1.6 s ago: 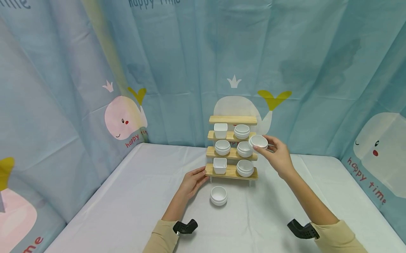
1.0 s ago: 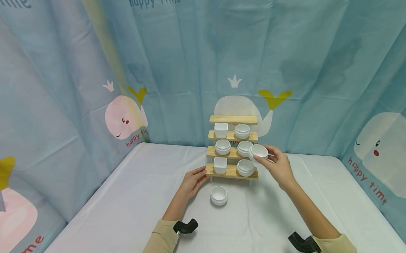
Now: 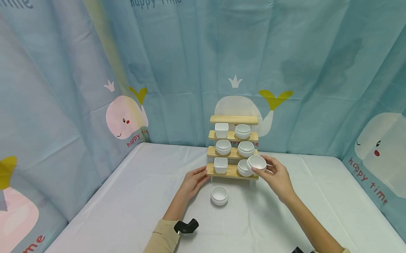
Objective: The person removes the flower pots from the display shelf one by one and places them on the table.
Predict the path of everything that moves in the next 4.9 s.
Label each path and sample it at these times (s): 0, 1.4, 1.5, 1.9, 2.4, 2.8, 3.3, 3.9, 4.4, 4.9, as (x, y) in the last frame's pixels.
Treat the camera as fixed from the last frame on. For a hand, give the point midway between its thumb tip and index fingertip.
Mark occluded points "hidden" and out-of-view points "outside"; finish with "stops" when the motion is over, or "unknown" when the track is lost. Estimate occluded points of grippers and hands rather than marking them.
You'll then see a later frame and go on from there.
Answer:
round white flower pot: (256, 164) (247, 176) (246, 177) (244, 180) (242, 186) (241, 190) (239, 195) (239, 197) stops
right hand: (254, 163) (244, 176) (244, 176) (241, 180) (239, 186) (237, 191) (235, 196) stops

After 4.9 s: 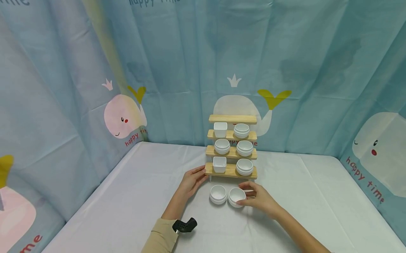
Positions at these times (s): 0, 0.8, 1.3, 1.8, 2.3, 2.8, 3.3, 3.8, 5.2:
right hand: (235, 197) (240, 187) (241, 182) (242, 175) (241, 168) (238, 159) (235, 150) (232, 144) (223, 132)

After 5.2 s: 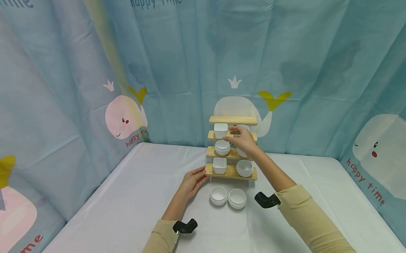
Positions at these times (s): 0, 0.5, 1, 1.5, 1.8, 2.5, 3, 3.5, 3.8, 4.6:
right hand: (223, 133) (221, 130) (219, 128) stops

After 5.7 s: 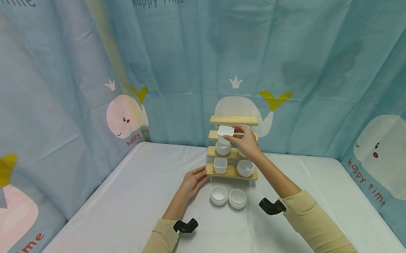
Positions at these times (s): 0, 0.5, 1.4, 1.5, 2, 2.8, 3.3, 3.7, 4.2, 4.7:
square white flower pot: (225, 134) (228, 136) (236, 153) (238, 155) (247, 164) (255, 172) (258, 179) (260, 185) (259, 190) (259, 194)
right hand: (225, 131) (227, 133) (236, 150) (238, 152) (247, 162) (255, 171) (257, 178) (259, 183) (258, 188) (258, 193)

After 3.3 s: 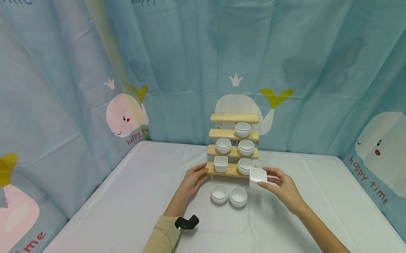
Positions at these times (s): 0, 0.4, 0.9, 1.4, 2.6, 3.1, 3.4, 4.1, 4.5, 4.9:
square white flower pot: (258, 178) (260, 184) (260, 188) (260, 193) (257, 197) stops
right hand: (258, 176) (260, 182) (259, 186) (259, 191) (256, 197) (257, 196) (258, 194) (262, 186) (263, 180) (263, 173)

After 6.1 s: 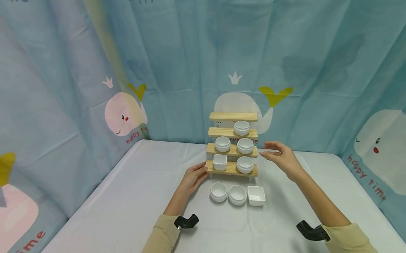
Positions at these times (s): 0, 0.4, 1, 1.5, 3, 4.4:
right hand: (260, 148) (257, 142) (254, 135) (251, 132) (244, 126) (239, 125)

